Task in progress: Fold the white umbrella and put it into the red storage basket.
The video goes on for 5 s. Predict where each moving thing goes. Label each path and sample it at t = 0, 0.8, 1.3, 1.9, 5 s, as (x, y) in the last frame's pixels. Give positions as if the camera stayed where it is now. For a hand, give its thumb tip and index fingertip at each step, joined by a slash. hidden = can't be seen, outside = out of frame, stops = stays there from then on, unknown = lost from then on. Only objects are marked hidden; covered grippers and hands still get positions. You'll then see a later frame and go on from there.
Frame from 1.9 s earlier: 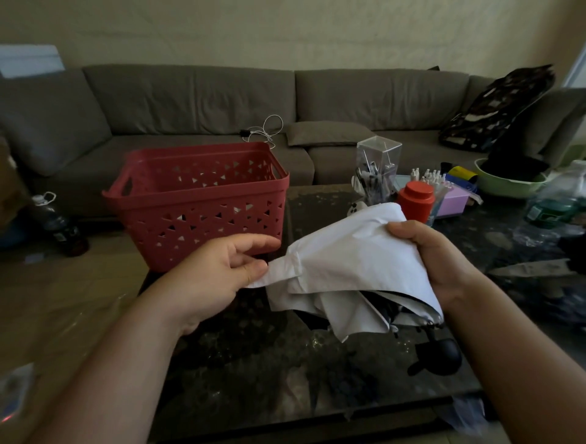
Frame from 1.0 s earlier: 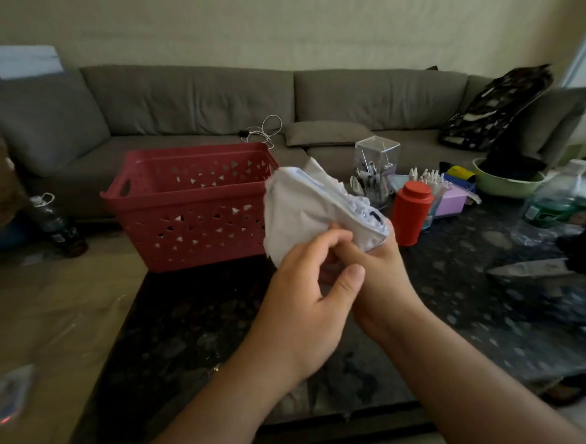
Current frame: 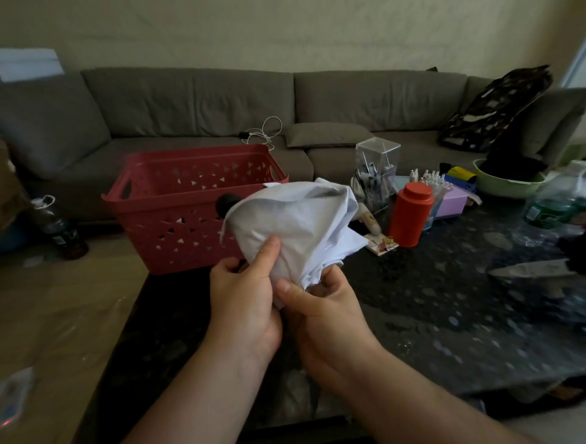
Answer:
white folding umbrella: (291, 231) (268, 248) (256, 236) (284, 259) (285, 277)
left hand: (275, 235)/(261, 244) (283, 257)/(260, 223) (262, 245)/(248, 215) (295, 289)/(265, 214) (256, 282)/(266, 226)
right hand: (274, 292)/(287, 260) (310, 261)/(305, 235) (364, 238)/(372, 234) (342, 249)/(332, 247) (333, 283)/(306, 237)

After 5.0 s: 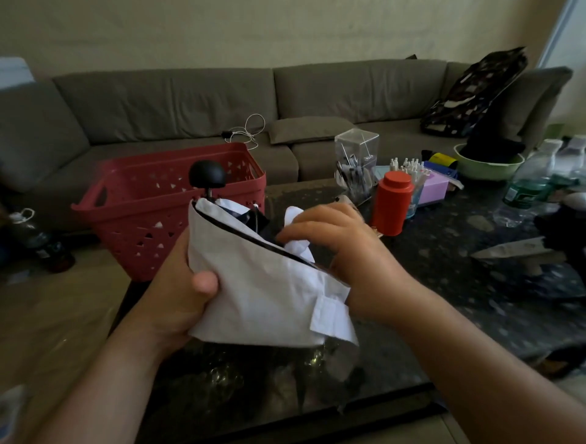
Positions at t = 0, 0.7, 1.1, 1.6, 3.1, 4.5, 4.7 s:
white folding umbrella: (256, 275) (245, 271) (252, 271) (266, 288) (273, 295) (263, 266) (260, 279)
left hand: (218, 283)/(238, 225) (211, 257)/(233, 218) (194, 273)/(255, 259) (231, 236)/(265, 270) (255, 262)/(283, 269) (254, 257)/(258, 245) (264, 274)/(257, 239)
right hand: (308, 277)/(276, 233) (291, 268)/(286, 244) (321, 291)/(296, 273) (333, 249)/(325, 273) (315, 253)/(306, 207) (320, 197)/(314, 209) (279, 268)/(289, 256)

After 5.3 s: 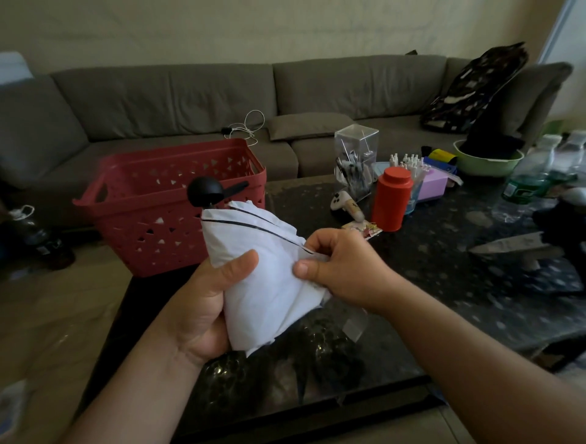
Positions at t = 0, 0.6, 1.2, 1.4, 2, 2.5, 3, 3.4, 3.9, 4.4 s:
white folding umbrella: (258, 275) (272, 292) (281, 283) (286, 285) (300, 282) (300, 289) (292, 277) (268, 257) (257, 253) (242, 242)
left hand: (273, 249)/(293, 244) (292, 305)/(298, 247) (280, 290)/(256, 252) (288, 287)/(263, 253) (294, 265)/(278, 235) (313, 282)/(282, 246) (307, 286)/(291, 244) (256, 239)/(274, 256) (221, 232)/(249, 230) (194, 231)/(220, 230)
right hand: (288, 271)/(302, 264) (287, 305)/(274, 277) (302, 289)/(305, 192) (287, 272)/(294, 194) (282, 240)/(293, 245) (280, 245)/(296, 257) (296, 226)/(294, 226) (329, 205)/(318, 206) (305, 252)/(299, 234) (312, 241)/(300, 207)

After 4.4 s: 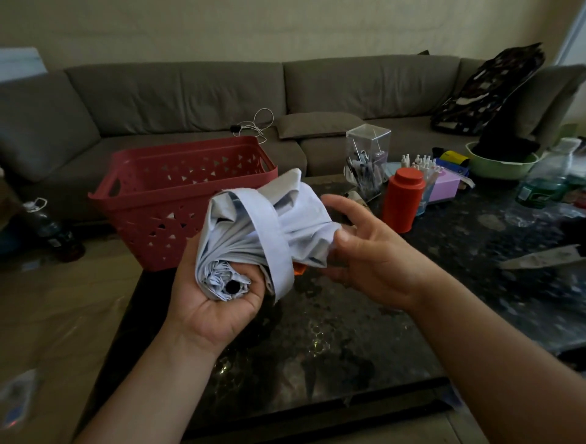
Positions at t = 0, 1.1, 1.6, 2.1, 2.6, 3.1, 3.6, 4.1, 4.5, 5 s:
white folding umbrella: (256, 238) (256, 228) (251, 234) (268, 264) (269, 260) (246, 245) (252, 248) (252, 239) (272, 248) (304, 280)
left hand: (209, 226)/(235, 225) (224, 223)/(266, 219) (257, 229)/(257, 211) (259, 237)/(286, 248) (265, 238)/(278, 243) (242, 227)/(246, 228) (252, 229)/(257, 226) (269, 234)/(272, 215) (290, 258)/(283, 217) (320, 308)/(332, 243)
right hand: (327, 239)/(314, 204) (342, 255)/(333, 217) (296, 231)/(295, 222) (299, 263)/(301, 198) (306, 247)/(301, 216) (310, 251)/(312, 192) (307, 247)/(310, 239) (307, 254)/(311, 238) (286, 250)/(291, 186) (309, 287)/(294, 260)

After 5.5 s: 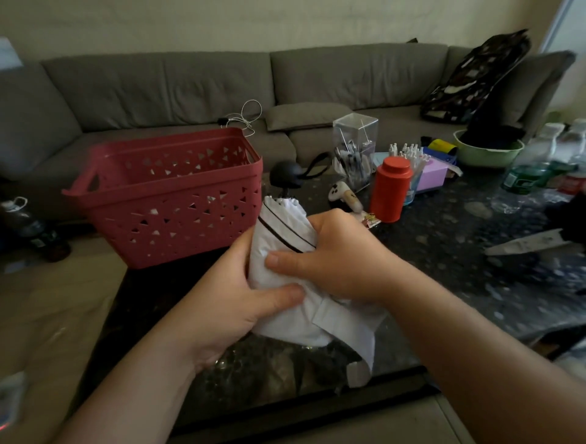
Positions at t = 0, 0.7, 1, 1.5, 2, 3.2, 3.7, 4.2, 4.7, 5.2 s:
white folding umbrella: (291, 273) (258, 256) (246, 247) (247, 238) (227, 221) (235, 248) (224, 241) (215, 232) (212, 233) (214, 228)
left hand: (304, 293)/(297, 228) (265, 241)/(282, 241) (232, 230)/(246, 212) (232, 226)/(259, 219) (258, 237)/(200, 196) (249, 225)/(260, 236) (244, 224)/(223, 237) (246, 219)/(190, 225) (231, 217)/(190, 226) (238, 223)/(182, 210)
right hand: (268, 260)/(293, 263) (304, 211)/(300, 213) (288, 216)/(295, 196) (319, 204)/(310, 193) (265, 247)/(293, 241) (263, 237)/(263, 227) (256, 252)/(253, 232) (258, 241)/(254, 232) (268, 247)/(267, 240) (306, 223)/(291, 212)

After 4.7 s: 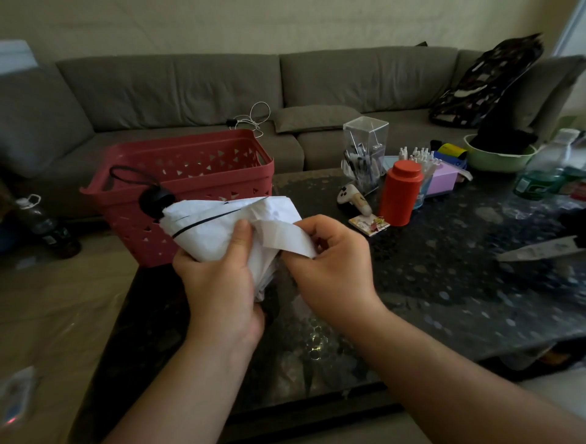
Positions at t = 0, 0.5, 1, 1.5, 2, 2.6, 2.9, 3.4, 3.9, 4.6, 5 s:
white folding umbrella: (227, 233) (229, 228) (255, 240) (263, 255) (254, 245) (270, 266) (274, 270) (281, 256) (265, 263) (243, 237) (242, 239)
left hand: (246, 218)/(205, 226) (254, 224)/(198, 210) (279, 248)/(240, 209) (290, 267)/(260, 233) (279, 256)/(245, 218) (292, 300)/(288, 236) (300, 305)/(312, 250) (285, 266)/(289, 230) (282, 245)/(303, 254) (255, 238)/(261, 221) (258, 257)/(257, 235)
right hand: (282, 248)/(282, 242) (321, 225)/(306, 215) (299, 253)/(295, 254) (306, 264)/(305, 273) (288, 249)/(292, 227) (285, 292)/(281, 258) (285, 294)/(279, 259) (278, 273)/(285, 257) (305, 225)/(311, 214) (283, 248)/(286, 218) (300, 254)/(304, 256)

